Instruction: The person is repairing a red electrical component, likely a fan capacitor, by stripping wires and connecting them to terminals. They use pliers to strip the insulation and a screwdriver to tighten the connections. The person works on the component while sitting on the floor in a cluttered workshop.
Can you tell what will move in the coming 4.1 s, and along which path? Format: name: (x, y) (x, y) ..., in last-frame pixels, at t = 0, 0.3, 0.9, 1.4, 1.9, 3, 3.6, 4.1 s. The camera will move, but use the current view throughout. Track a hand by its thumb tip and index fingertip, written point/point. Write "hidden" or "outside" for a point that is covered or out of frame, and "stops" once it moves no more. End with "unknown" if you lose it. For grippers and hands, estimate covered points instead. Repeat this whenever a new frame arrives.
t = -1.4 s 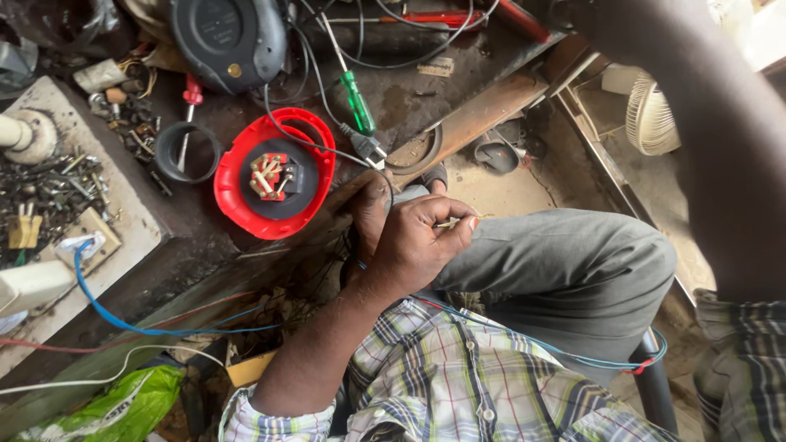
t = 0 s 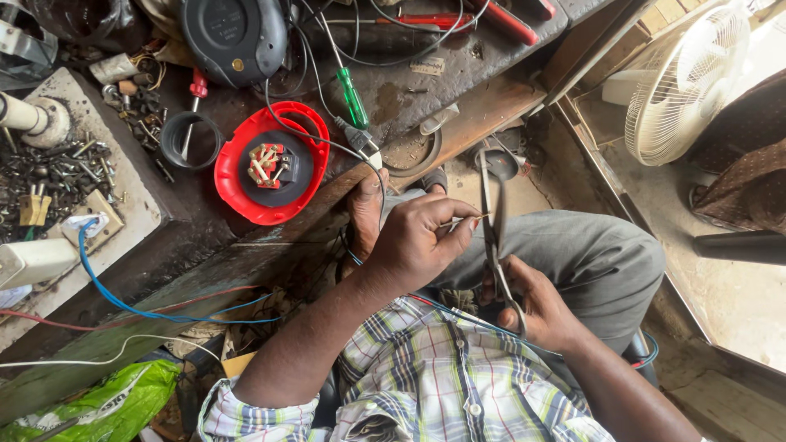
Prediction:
large metal scissors: (494, 252) (567, 212) (567, 190) (563, 177) (566, 173) (490, 240) stops
thin black cord with stripped wire ends: (382, 187) (386, 189) (389, 199) (391, 198) (390, 193) (394, 188) stops
left hand: (472, 224)/(473, 217) (475, 228)/(477, 224) (470, 229)/(473, 229) (466, 231)/(469, 229) (473, 240)/(470, 233) (464, 237)/(463, 226) (463, 238)/(465, 227) (465, 237)/(468, 230)
right hand: (511, 320)/(489, 282) (502, 266)/(513, 243) (488, 237)/(509, 224) (489, 233)/(508, 220) (503, 238)/(514, 225) (473, 278)/(503, 253) (487, 259)/(508, 256) (489, 249)/(516, 257)

